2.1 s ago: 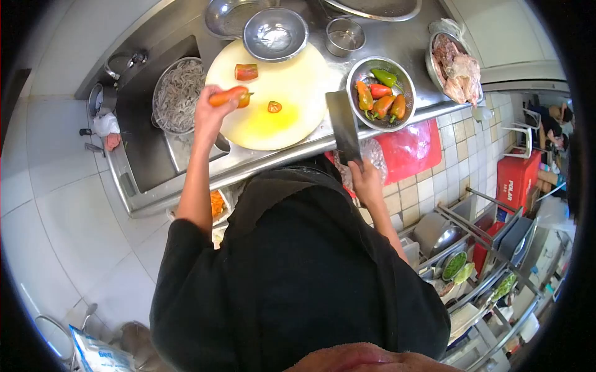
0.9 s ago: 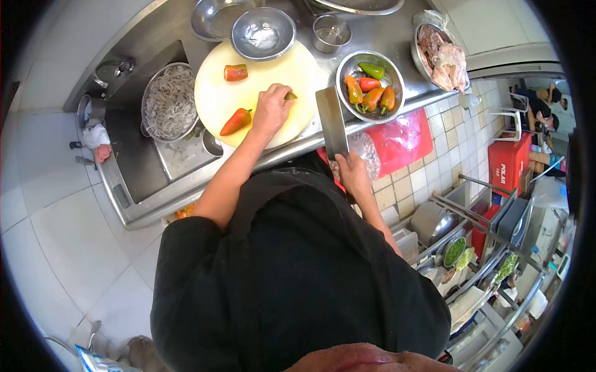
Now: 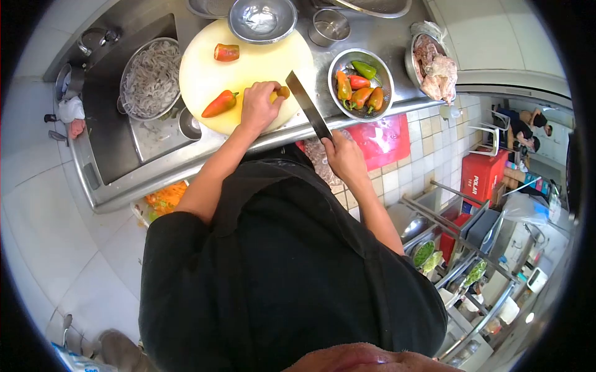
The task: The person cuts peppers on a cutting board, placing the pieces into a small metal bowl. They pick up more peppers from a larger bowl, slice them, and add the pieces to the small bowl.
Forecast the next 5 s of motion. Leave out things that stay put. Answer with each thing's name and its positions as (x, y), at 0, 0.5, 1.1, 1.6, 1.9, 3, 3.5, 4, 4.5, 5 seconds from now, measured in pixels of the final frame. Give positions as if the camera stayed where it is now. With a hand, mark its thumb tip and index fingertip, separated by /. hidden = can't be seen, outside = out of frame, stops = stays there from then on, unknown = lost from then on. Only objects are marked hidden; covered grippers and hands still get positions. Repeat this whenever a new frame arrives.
steel cleaver: (309, 108) (305, 105) (318, 101) (299, 107) (297, 110) (308, 105) (291, 108) (284, 104) (282, 113) (286, 107)
orange-red pepper: (220, 104) (220, 104) (220, 104) (220, 104) (220, 104) (220, 104) (258, 105) (258, 106) (261, 105) (254, 102)
small orange-green pepper end: (283, 92) (281, 90) (283, 91) (280, 92) (278, 92) (258, 24) stops
left hand: (280, 98)/(279, 88) (281, 95)/(279, 85) (283, 96)/(287, 84) (279, 96)/(277, 89) (279, 96)/(276, 90) (247, 46)/(237, 24) (264, 112)/(258, 92) (262, 113)/(261, 96) (262, 111)/(262, 95) (261, 104)/(247, 80)
right hand: (325, 141)/(333, 142) (324, 136)/(331, 136) (331, 132)/(337, 135) (315, 140)/(323, 144) (312, 143)/(318, 145) (316, 133)/(317, 132) (308, 139)/(313, 139) (301, 138)/(308, 137) (303, 149)/(307, 147) (300, 132)/(306, 132)

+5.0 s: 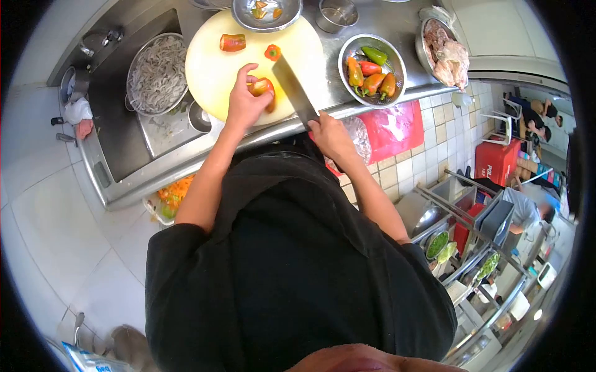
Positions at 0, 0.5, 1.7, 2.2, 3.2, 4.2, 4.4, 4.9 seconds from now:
steel cleaver: (297, 95) (288, 91) (316, 101) (302, 102) (295, 106) (289, 102) (288, 102) (320, 103)
orange-red pepper: (264, 91) (262, 92) (239, 64) stops
orange pepper tip: hidden hidden (279, 86) (273, 87) (275, 91) (271, 89) (270, 89) (289, 80)
left hand: (271, 92)/(255, 68) (260, 96)/(254, 89) (282, 87)/(279, 79) (273, 93)/(274, 83) (273, 95)/(269, 90) (269, 95)/(266, 90) (269, 95)/(266, 90) (288, 88)/(290, 72)
right hand: (312, 120)/(318, 119) (305, 124)/(312, 126) (326, 133)/(332, 135) (316, 133)/(323, 135) (308, 140)/(315, 142) (311, 135)/(319, 137) (311, 135)/(319, 135) (327, 128)/(328, 134)

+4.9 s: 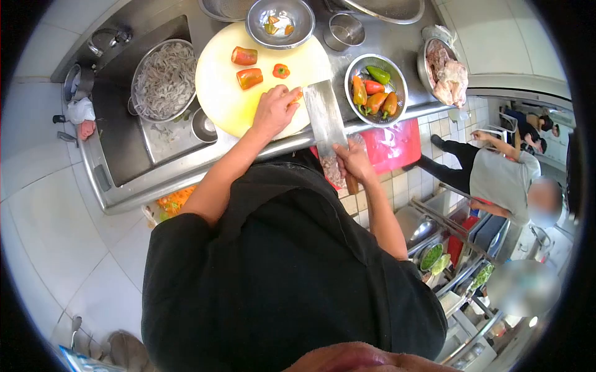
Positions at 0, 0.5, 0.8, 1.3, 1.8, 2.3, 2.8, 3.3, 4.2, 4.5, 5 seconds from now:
steel cleaver: (327, 121) (328, 89) (336, 97) (291, 86) (279, 85) (279, 85) (279, 85) (279, 85) (309, 102) (371, 126) (389, 137)
red pepper stem cap: (281, 71) (281, 71) (279, 80) (274, 102) (285, 103) (281, 103) (291, 83) (293, 51) hidden hidden hidden
orange pepper tip: (296, 96) (291, 32) (278, 25) stops
left hand: (297, 105)/(299, 90) (296, 41)/(293, 30) (285, 72)/(282, 70) (267, 107)/(268, 103) (281, 111)/(281, 103) (273, 104)/(275, 97) (225, 131)/(231, 125) (166, 211)/(158, 212) (248, 81)/(247, 60) (334, 95)/(338, 84) (358, 96)/(363, 98)
right hand: (333, 145)/(333, 151) (337, 119)/(337, 125) (347, 132)/(354, 131) (315, 126)/(318, 107) (290, 103)/(284, 105) (285, 101)/(279, 103) (293, 88)/(286, 80) (297, 57)/(290, 47) (331, 142)/(338, 129) (364, 163)/(370, 153) (380, 163)/(384, 158)

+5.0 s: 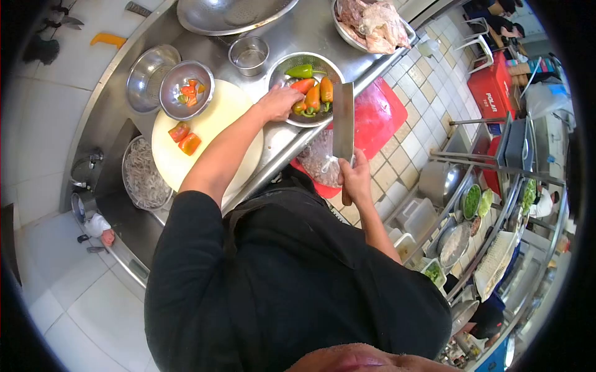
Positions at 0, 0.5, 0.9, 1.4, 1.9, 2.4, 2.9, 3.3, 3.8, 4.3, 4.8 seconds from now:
steel cleaver: (344, 126) (339, 96) (371, 105) (261, 141) (246, 151) (245, 150) (255, 143) (239, 147) (249, 154) (268, 137) (252, 156)
orange-green pepper: (298, 106) (303, 113) (308, 102) (231, 158) (235, 156) (235, 157) (221, 150) (223, 156) (213, 162) (174, 155) (174, 155)
orange-red pepper tip: hidden hidden hidden hidden hidden hidden hidden hidden hidden (229, 153) (224, 164)
left hand: (292, 106)/(299, 104) (295, 114)/(303, 108) (301, 112)/(301, 97) (236, 165)/(227, 152) (238, 162)/(230, 150) (239, 163)/(232, 151) (223, 162)/(211, 150) (224, 162)/(216, 154) (212, 164)/(203, 158) (213, 156)/(202, 146) (232, 168)/(222, 159)
right hand: (340, 159)/(342, 151) (329, 135)/(333, 125) (347, 147)/(353, 137) (281, 170)/(286, 164) (270, 179)/(273, 174) (272, 177)/(271, 172) (268, 166)/(275, 161) (259, 175)/(266, 169) (267, 179)/(273, 171) (283, 170)/(287, 162) (271, 183)/(280, 180)

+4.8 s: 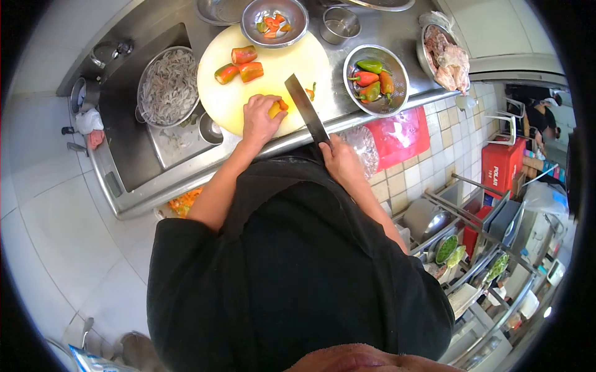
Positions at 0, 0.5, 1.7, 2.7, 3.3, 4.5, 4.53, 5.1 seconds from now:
steel cleaver: (307, 112) (292, 113) (280, 111) (306, 109) (319, 111) (347, 82) (346, 84) (325, 97)
orange-red pepper tip: (281, 105) (277, 108) (267, 106) (288, 98) (275, 25) stops
left hand: (283, 113)/(278, 100) (280, 110)/(279, 106) (263, 110)/(264, 106) (288, 97)/(283, 95) (272, 116)/(268, 96) (311, 103)/(312, 91) (305, 106)/(306, 94) (189, 217)/(175, 197)
right hand: (323, 144)/(330, 145) (311, 146)/(318, 146) (300, 141)/(306, 136) (322, 141)/(330, 143) (331, 141)/(338, 140) (354, 113)/(355, 112) (352, 116)/(353, 115) (335, 129)/(340, 129)

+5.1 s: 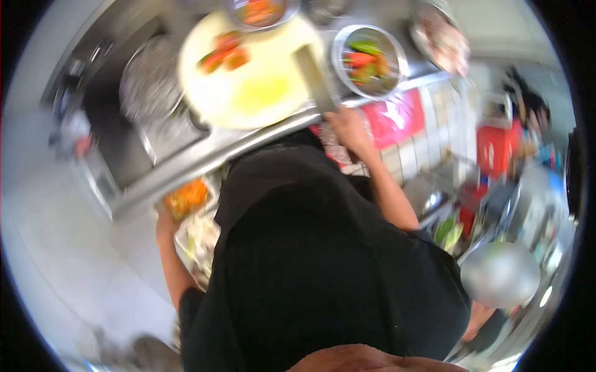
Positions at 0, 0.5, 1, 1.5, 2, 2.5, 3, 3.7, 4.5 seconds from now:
steel cleaver: (317, 82) (376, 105) (388, 124) (348, 100) (304, 97) (294, 96) (293, 92) (291, 93) (287, 93)
red pepper: (359, 60) (359, 60) (367, 56) (273, 92) (276, 89) (279, 90) (277, 88) (269, 89) (267, 90)
left hand: (183, 213)/(168, 195) (357, 71)/(360, 61) (370, 57)/(366, 42) (268, 100)/(264, 89) (270, 97)/(278, 82) (274, 96)/(280, 82) (275, 96)/(279, 78) (268, 97)/(263, 84) (269, 97)/(261, 87)
right hand: (329, 115)/(334, 115) (368, 137)/(366, 135) (379, 149)/(376, 147) (347, 138)/(347, 136) (312, 137)/(318, 138) (305, 136)/(311, 136) (304, 128)/(309, 130) (297, 131)/(304, 134) (292, 131)/(299, 132)

